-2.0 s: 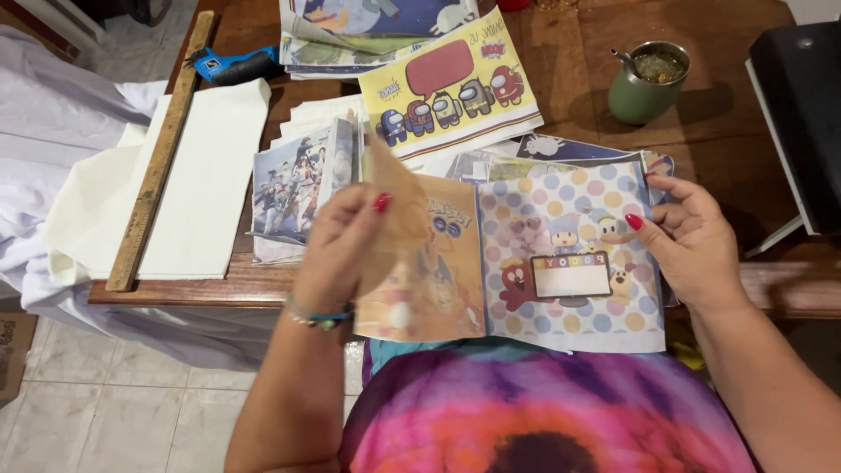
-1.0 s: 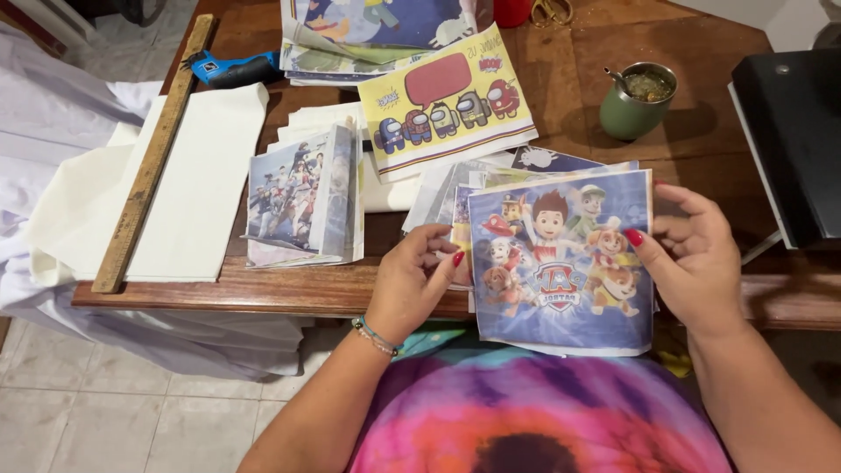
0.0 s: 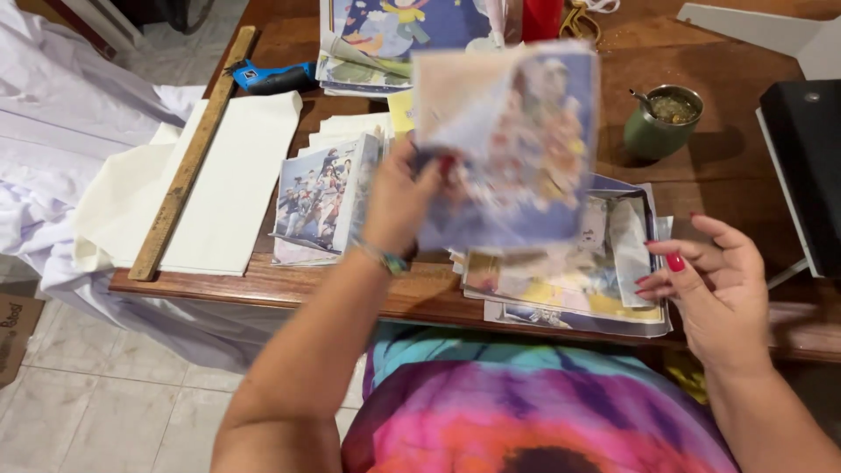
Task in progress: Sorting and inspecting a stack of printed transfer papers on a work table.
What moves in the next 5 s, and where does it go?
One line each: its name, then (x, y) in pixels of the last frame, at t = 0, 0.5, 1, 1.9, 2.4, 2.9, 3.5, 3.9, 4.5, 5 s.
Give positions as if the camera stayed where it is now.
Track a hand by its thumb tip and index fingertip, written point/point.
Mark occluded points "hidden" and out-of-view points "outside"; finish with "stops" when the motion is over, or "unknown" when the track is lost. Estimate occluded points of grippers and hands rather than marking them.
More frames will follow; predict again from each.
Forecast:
folded Paw Patrol and Pocoyo transfer sheet: (505, 150) (464, 111) (477, 84) stops
curling three bears transfer sheet: (568, 250) (568, 250) (576, 246) (552, 151) (477, 118) (475, 123) (507, 127) stops
folded Coco transfer sheets: hidden (561, 260) (561, 260) (561, 260) (561, 260) (561, 260) (572, 258) (576, 257) (573, 257) (584, 261)
left hand: (447, 166)/(453, 155) (400, 117)/(381, 57) (538, 298)/(553, 262) (520, 109)/(536, 68) (416, 113)/(399, 82) (468, 176)/(476, 151) (508, 249)/(473, 213) (493, 240)/(473, 229) (496, 241)/(484, 198) (494, 244)/(485, 213)
right hand: (677, 259)/(697, 227) (647, 285)/(651, 259) (647, 305)/(649, 248) (568, 228)/(587, 193) (556, 86)/(571, 63) (547, 153)/(546, 110) (633, 286)/(648, 240) (631, 286)/(660, 237) (632, 289)/(652, 243) (669, 281)/(686, 256)

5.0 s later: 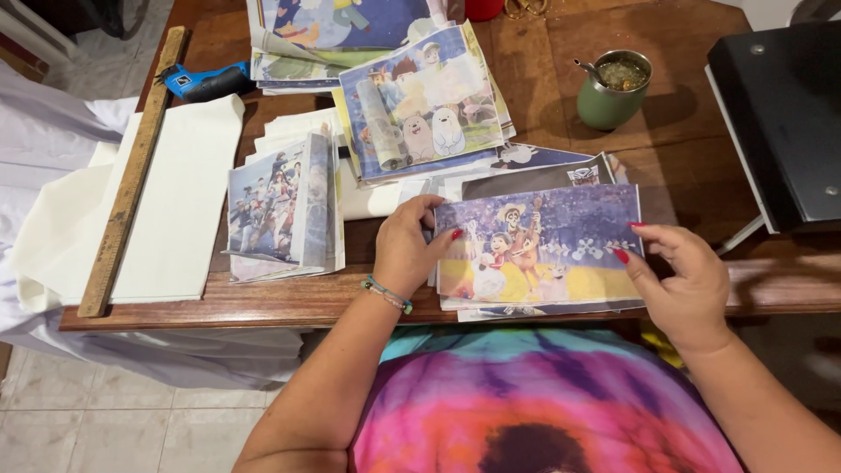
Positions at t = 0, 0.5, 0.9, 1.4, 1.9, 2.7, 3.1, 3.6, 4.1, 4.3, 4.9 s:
folded Coco transfer sheets: (539, 244) (550, 246) (548, 246) (546, 245) (543, 253) (525, 228) (496, 210) (493, 209) (526, 250) (534, 252) (538, 254)
left hand: (452, 234)/(440, 204) (471, 249)/(465, 239) (474, 314)/(479, 283) (468, 293)/(476, 276) (453, 254)/(473, 237) (431, 209)/(439, 199) (412, 203)/(408, 184) (408, 206)/(397, 186) (374, 217)/(436, 240) (457, 237)/(454, 222) (468, 252)/(462, 242)
right hand: (626, 253)/(640, 226) (639, 240)/(655, 229) (639, 237)/(656, 220) (638, 239)/(658, 217) (663, 238)/(648, 211) (616, 259)/(630, 218) (611, 255)/(621, 228) (613, 255)/(623, 229) (615, 256)/(625, 226) (628, 252)/(638, 227) (654, 253)/(648, 211)

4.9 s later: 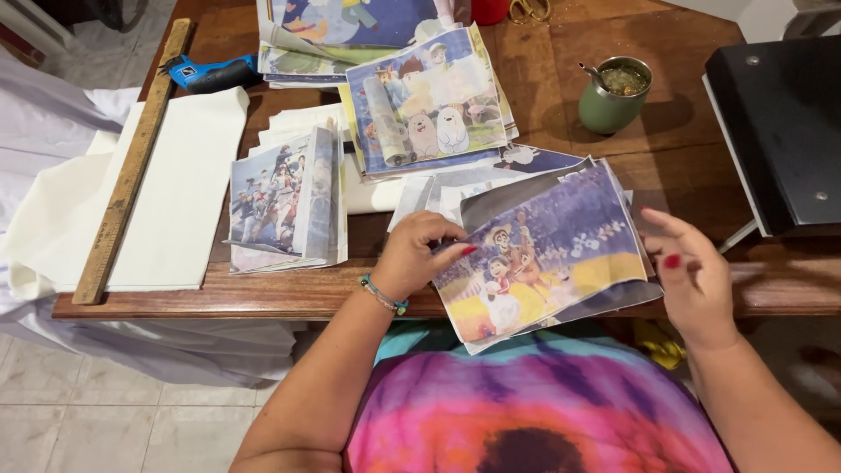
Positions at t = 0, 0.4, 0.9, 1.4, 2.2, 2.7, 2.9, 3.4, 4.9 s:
folded Paw Patrol and Pocoyo transfer sheet: (415, 72) (418, 72) (417, 72) (416, 74) (529, 173) (518, 228) (518, 228) (508, 229) (481, 260)
curling three bears transfer sheet: (436, 116) (442, 114) (439, 108) (431, 109) (553, 240) (561, 271) (562, 267) (571, 270) hidden
folded Coco transfer sheets: (539, 255) (540, 248) (532, 262) (532, 262) (532, 262) hidden hidden hidden (516, 258)
yellow Among Us transfer sheet: (494, 79) (494, 79) (487, 69) (480, 54) (642, 156) (603, 193) (610, 197) (587, 204) (460, 237)
left hand: (472, 249)/(466, 239) (421, 143)/(423, 125) (431, 141)/(420, 122) (435, 152)/(422, 132) (460, 269)/(447, 255) (537, 331)/(546, 295) (544, 359)/(548, 291) (569, 317)/(555, 270) (492, 230)/(504, 229)
right hand: (655, 254)/(649, 213) (632, 246)/(647, 212) (478, 121)/(520, 72) (470, 105)/(481, 87) (601, 212)/(618, 186) (596, 238)/(610, 192) (620, 254)/(642, 208) (614, 278)/(612, 267) (534, 320)/(533, 319)

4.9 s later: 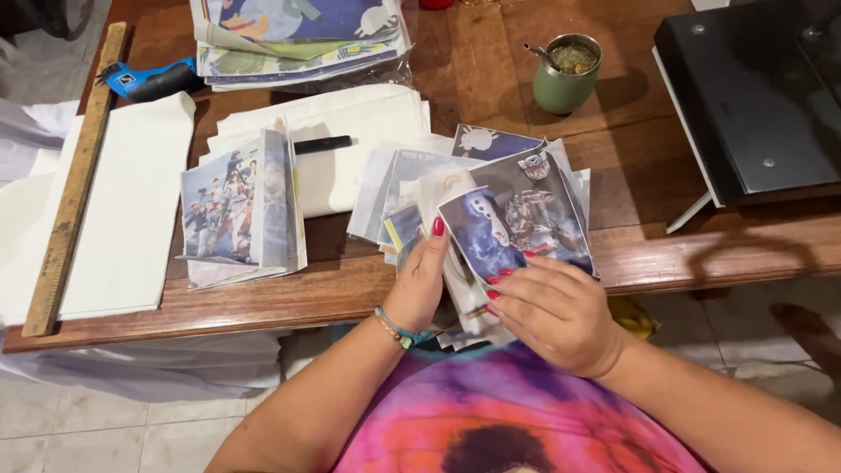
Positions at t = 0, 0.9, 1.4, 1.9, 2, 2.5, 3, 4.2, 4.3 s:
folded Paw Patrol and Pocoyo transfer sheet: (444, 250) (292, 249) (408, 17) outside (541, 7) (513, 29) stops
curling three bears transfer sheet: hidden hidden hidden hidden outside (540, 12) stops
folded Coco transfer sheets: (478, 244) (318, 247) outside outside outside hidden hidden hidden hidden
yellow Among Us transfer sheet: (397, 231) hidden hidden hidden hidden (453, 7) stops
Transformers and Lilo & Stitch transfer sheet: (531, 213) (511, 231) (512, 238) (513, 241) (520, 241) (551, 200) (528, 225) (505, 212) (499, 196)
left hand: (448, 219)/(464, 216) (292, 224)/(295, 201) outside outside outside (578, 181)/(542, 210) outside/(481, 458) (448, 335)/(463, 331) (485, 333)/(491, 297)
right hand: (494, 307)/(492, 305) (597, 254)/(605, 240) (602, 253)/(604, 234) (593, 257)/(602, 242) (596, 257)/(608, 241) (592, 246)/(600, 229) (610, 242)/(614, 224) (534, 181)/(545, 179) (512, 131)/(518, 116)

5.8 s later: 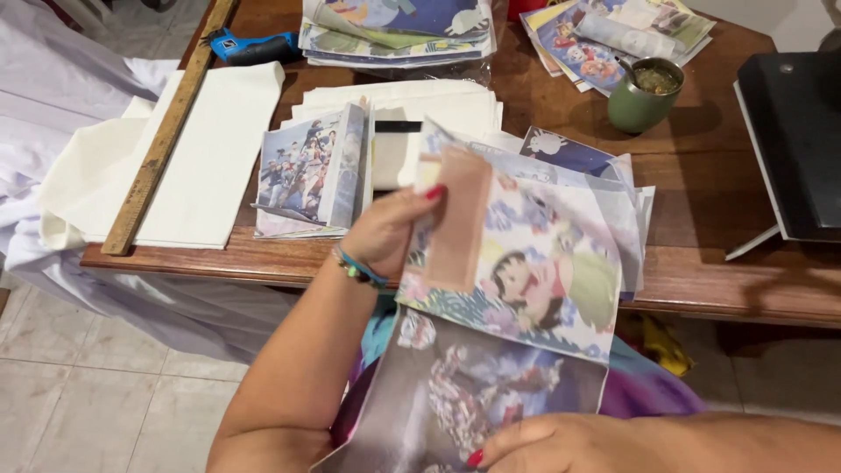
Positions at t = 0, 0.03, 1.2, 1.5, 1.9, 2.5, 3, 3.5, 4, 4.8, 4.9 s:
Transformers and Lilo & Stitch transfer sheet: (499, 331) (498, 328) (545, 245) (568, 204) (465, 194) (454, 197) stops
green mate cup with metal straw: (645, 95) (645, 95) (645, 95) (645, 95) (645, 95) (645, 95) (650, 93) (653, 84) (581, 319) (565, 389) (564, 389)
left hand: (437, 200)/(452, 207) (428, 191)/(445, 197) (490, 225)/(509, 222) (436, 253)/(433, 250) (320, 145)/(304, 163) (340, 143)/(324, 136) (461, 300)/(436, 308) (437, 281)/(418, 297) (434, 276)/(416, 292) stops
right hand: outside outside (737, 93)/(766, 83) (812, 67)/(780, 87) (646, 158)/(651, 142) (621, 166)/(650, 125) (618, 115)/(684, 73) (620, 117)/(686, 57) (593, 379)/(569, 271) (613, 416)/(544, 352) (617, 412)/(545, 354)

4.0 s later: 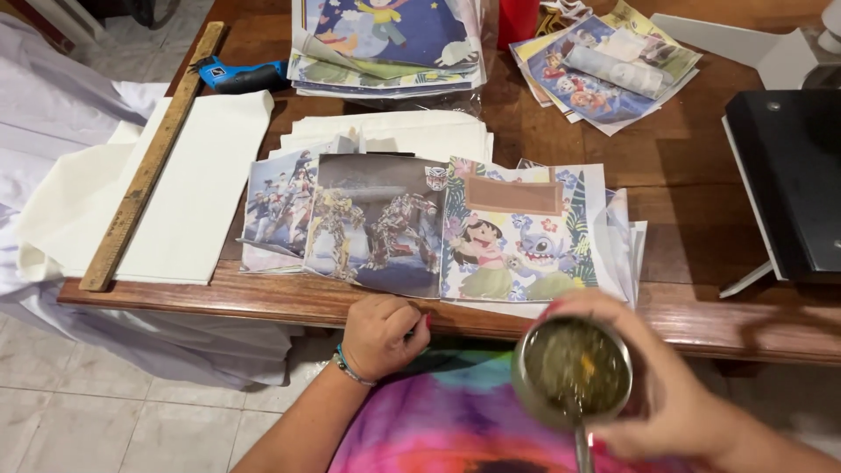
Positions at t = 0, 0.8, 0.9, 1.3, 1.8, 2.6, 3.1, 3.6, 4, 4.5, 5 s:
green mate cup with metal straw: (573, 371) (546, 449) (544, 448) (547, 440) (541, 423) (518, 439) (534, 447) (518, 464) (515, 449) (524, 399) (537, 403)
right hand: (586, 436)/(560, 317) outside/(536, 404) outside/(537, 405) outside/(541, 406) (585, 462)/(532, 385) outside/(482, 377) outside/(493, 390) outside/(480, 405) outside/(481, 394) (541, 460)/(492, 365) (563, 465)/(502, 371)

